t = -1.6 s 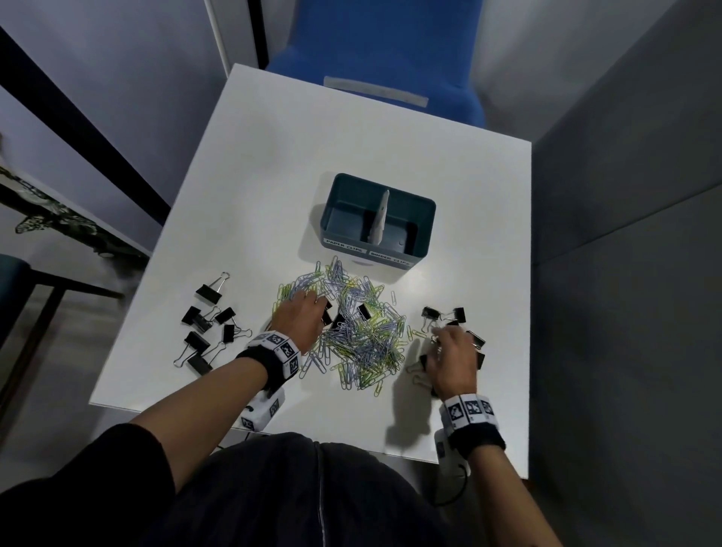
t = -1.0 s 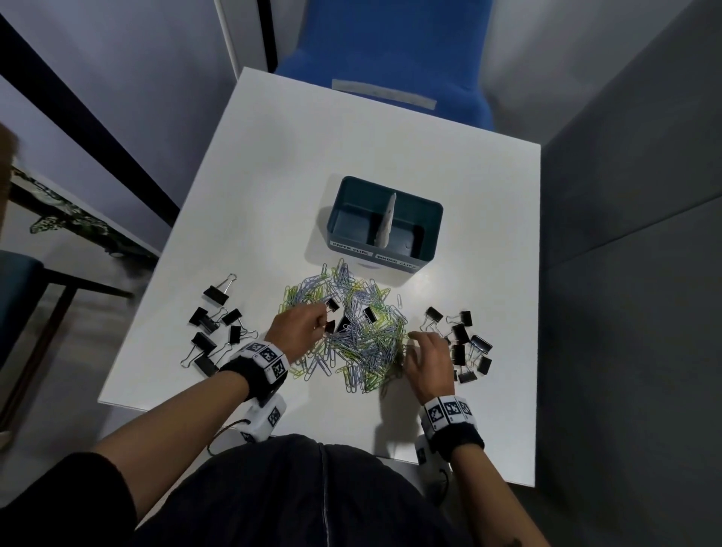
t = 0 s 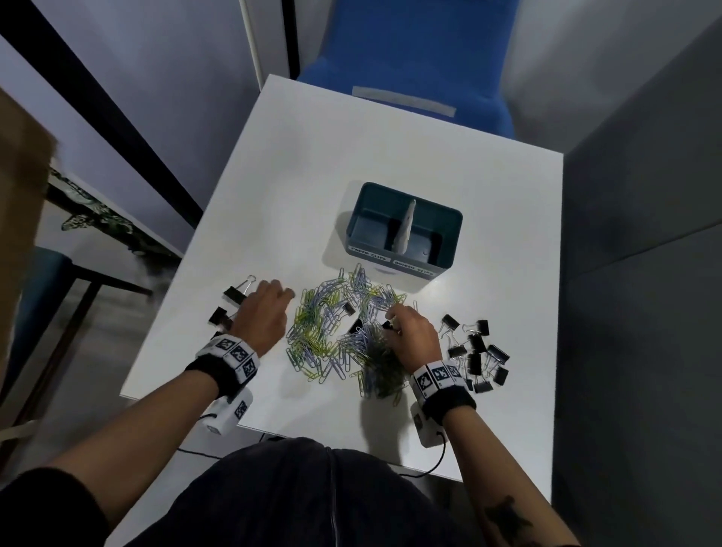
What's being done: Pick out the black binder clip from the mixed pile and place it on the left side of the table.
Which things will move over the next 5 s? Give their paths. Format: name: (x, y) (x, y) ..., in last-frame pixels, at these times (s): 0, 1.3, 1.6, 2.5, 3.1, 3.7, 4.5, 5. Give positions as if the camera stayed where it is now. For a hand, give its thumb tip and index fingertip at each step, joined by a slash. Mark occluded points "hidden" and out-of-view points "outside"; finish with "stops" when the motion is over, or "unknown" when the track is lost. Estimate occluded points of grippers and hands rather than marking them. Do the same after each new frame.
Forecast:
black binder clip: (355, 326) (355, 326) (355, 326) (355, 326) hidden hidden (344, 322) (256, 294)
black binder clip: hidden (460, 336) (494, 349) hidden hidden hidden hidden hidden
left hand: (275, 320)/(286, 303) (334, 348)/(341, 329) (342, 331)/(345, 333) (328, 322)/(333, 319) (366, 337)/(357, 319) (331, 320)/(341, 314) (339, 333)/(344, 318) (248, 306)/(254, 284)
right hand: (388, 332)/(391, 321) (456, 344)/(456, 328) (492, 357)/(488, 344) (402, 374)/(403, 345) (430, 400)/(436, 386) (408, 394)/(414, 376) (395, 372)/(404, 349) (381, 396)/(387, 378)

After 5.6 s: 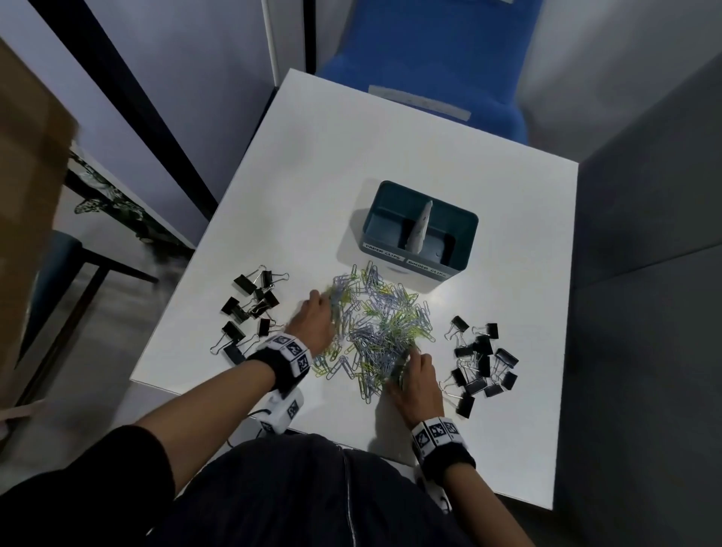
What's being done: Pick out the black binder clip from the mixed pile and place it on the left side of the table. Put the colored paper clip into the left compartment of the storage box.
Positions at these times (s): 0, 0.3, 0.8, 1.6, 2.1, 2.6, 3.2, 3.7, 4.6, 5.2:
pile of colored paper clips: (371, 329) (375, 327) (382, 331) (366, 339) (362, 342) (374, 344) (365, 343) (369, 340) (372, 335) (375, 337)
left hand: (332, 323)/(330, 297) (345, 310)/(343, 286) (391, 315)/(384, 285) (364, 350)/(352, 308) (358, 309)/(338, 276) (363, 350)/(366, 313) (327, 371)/(334, 334) (331, 359)/(317, 316) (354, 365)/(371, 311) (347, 324)/(356, 329)
right hand: (387, 385)/(406, 351) (392, 372)/(405, 341) (390, 313)/(411, 293) (378, 327)/(387, 304) (365, 335)/(375, 306) (375, 360)/(399, 324) (392, 389)/(397, 351) (363, 426)/(390, 352) (377, 364)/(386, 314) (402, 343)/(397, 332)

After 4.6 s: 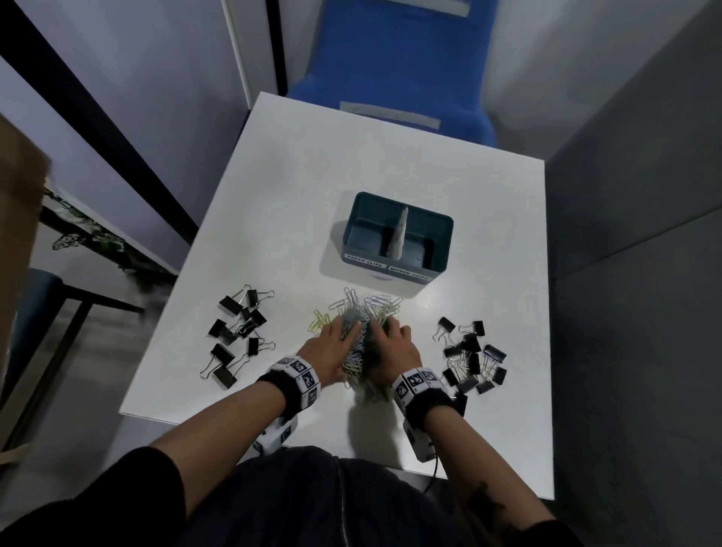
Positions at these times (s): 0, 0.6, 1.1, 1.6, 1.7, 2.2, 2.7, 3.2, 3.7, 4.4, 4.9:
bunch of colored paper clips: hidden (344, 328) (357, 272) (380, 212) (368, 233) (368, 233) (368, 233) (368, 233) hidden hidden hidden
bunch of colored paper clips: hidden (391, 344) (403, 340) (417, 272) (413, 242) hidden hidden hidden hidden hidden hidden
bunch of colored paper clips: hidden hidden hidden hidden hidden hidden hidden (349, 317) (384, 222) hidden hidden
bunch of colored paper clips: hidden hidden hidden hidden hidden hidden hidden (389, 342) (398, 328) (382, 227) hidden
left hand: (345, 375)/(358, 319) (334, 334)/(344, 339) (362, 277)/(365, 276) (382, 204)/(386, 191) (366, 219)/(370, 207) (344, 358)/(346, 304) (332, 343)/(352, 320) (351, 323)/(354, 320) (384, 219)/(390, 210) (321, 326)/(316, 304) (349, 366)/(348, 313)
right hand: (369, 372)/(372, 322) (391, 348)/(385, 338) (399, 348)/(392, 339) (408, 280)/(403, 275) (406, 249)/(398, 244) (379, 280)/(383, 273) (371, 366)/(373, 316) (389, 350)/(383, 338) (392, 337)/(388, 328) (385, 236)/(382, 214) (397, 357)/(380, 315)

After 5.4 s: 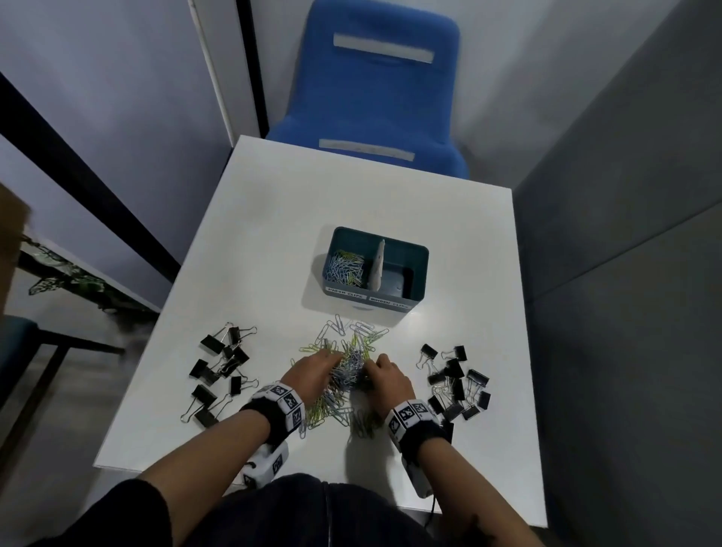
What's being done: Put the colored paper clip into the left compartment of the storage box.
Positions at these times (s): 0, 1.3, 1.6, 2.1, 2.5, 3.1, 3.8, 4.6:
pile of colored paper clips: (347, 376) (349, 381) (349, 381) (355, 386) (341, 383) (354, 389) (342, 385) (349, 379)
bunch of colored paper clips: (365, 377) (381, 258) hidden hidden hidden hidden hidden hidden
left hand: (324, 377)/(340, 360) (326, 307)/(330, 299) (326, 352)/(318, 322) (373, 367)/(364, 334) (327, 377)/(319, 342) (348, 367)/(344, 336) (311, 415)/(292, 357) (322, 378)/(327, 372)
right hand: (371, 386)/(367, 366) (385, 261)/(375, 260) (370, 289)/(371, 285) (378, 370)/(388, 350) (346, 347)/(360, 322) (393, 409)/(399, 375) (370, 416)/(383, 372) (377, 391)/(366, 374)

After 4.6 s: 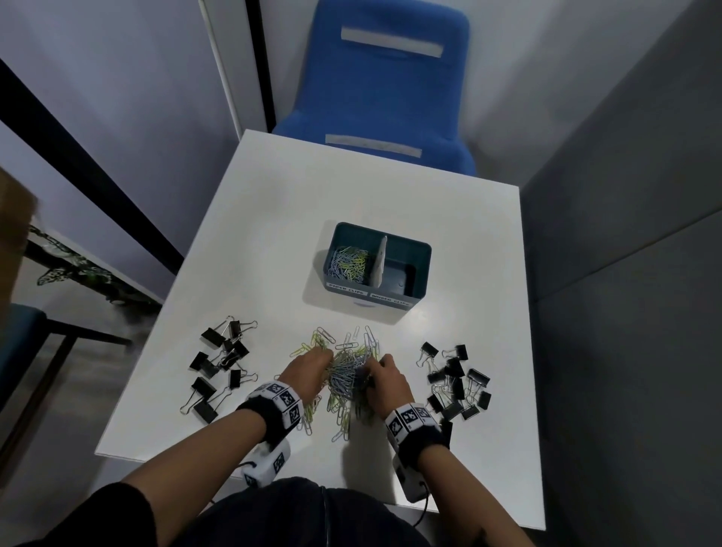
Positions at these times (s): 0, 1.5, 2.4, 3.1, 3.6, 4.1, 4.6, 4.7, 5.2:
bunch of colored paper clips: hidden hidden (328, 365) (353, 261) hidden hidden hidden hidden hidden
bunch of colored paper clips: hidden hidden (382, 385) (390, 341) (373, 264) hidden hidden hidden hidden
left hand: (322, 374)/(327, 368) (344, 388)/(339, 341) (327, 372)/(324, 368) (354, 269)/(354, 254) (287, 378)/(289, 355) (303, 401)/(304, 375) (296, 438)/(276, 417) (302, 440)/(284, 419) (331, 411)/(316, 369)
right hand: (376, 388)/(366, 371) (373, 370)/(376, 350) (388, 388)/(374, 383) (386, 346)/(377, 340) (369, 273)/(368, 257) (389, 411)/(397, 400) (367, 450)/(393, 386) (366, 451)/(387, 380) (366, 406)/(389, 361)

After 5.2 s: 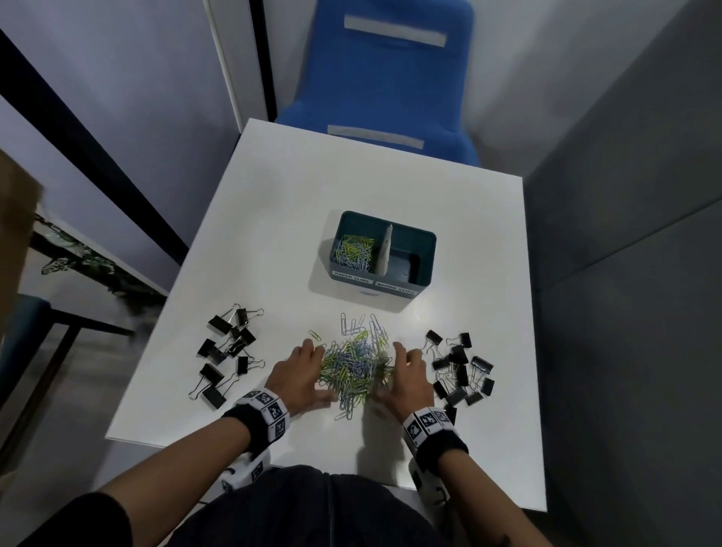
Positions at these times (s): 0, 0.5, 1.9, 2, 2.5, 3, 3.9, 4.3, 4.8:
pile of colored paper clips: (353, 365) (357, 359) (357, 367) (357, 367) (366, 366) (375, 371) (367, 377) (354, 366) (356, 361)
bunch of colored paper clips: hidden (346, 358) (358, 251) hidden hidden hidden hidden hidden hidden
bunch of colored paper clips: hidden (366, 363) (391, 274) (383, 245) hidden hidden hidden hidden hidden
left hand: (337, 396)/(322, 356) (338, 377)/(344, 348) (350, 249)/(352, 246) (337, 278)/(340, 277) (360, 335)/(355, 297) (370, 382)/(378, 346) (365, 364)/(369, 328) (338, 377)/(316, 324) (343, 374)/(348, 345)
right hand: (372, 392)/(394, 348) (365, 382)/(365, 351) (384, 280)/(381, 277) (379, 252)/(375, 246) (395, 338)/(395, 329) (398, 385)/(402, 366) (402, 402)/(401, 392) (381, 390)/(398, 353) (369, 385)/(368, 355)

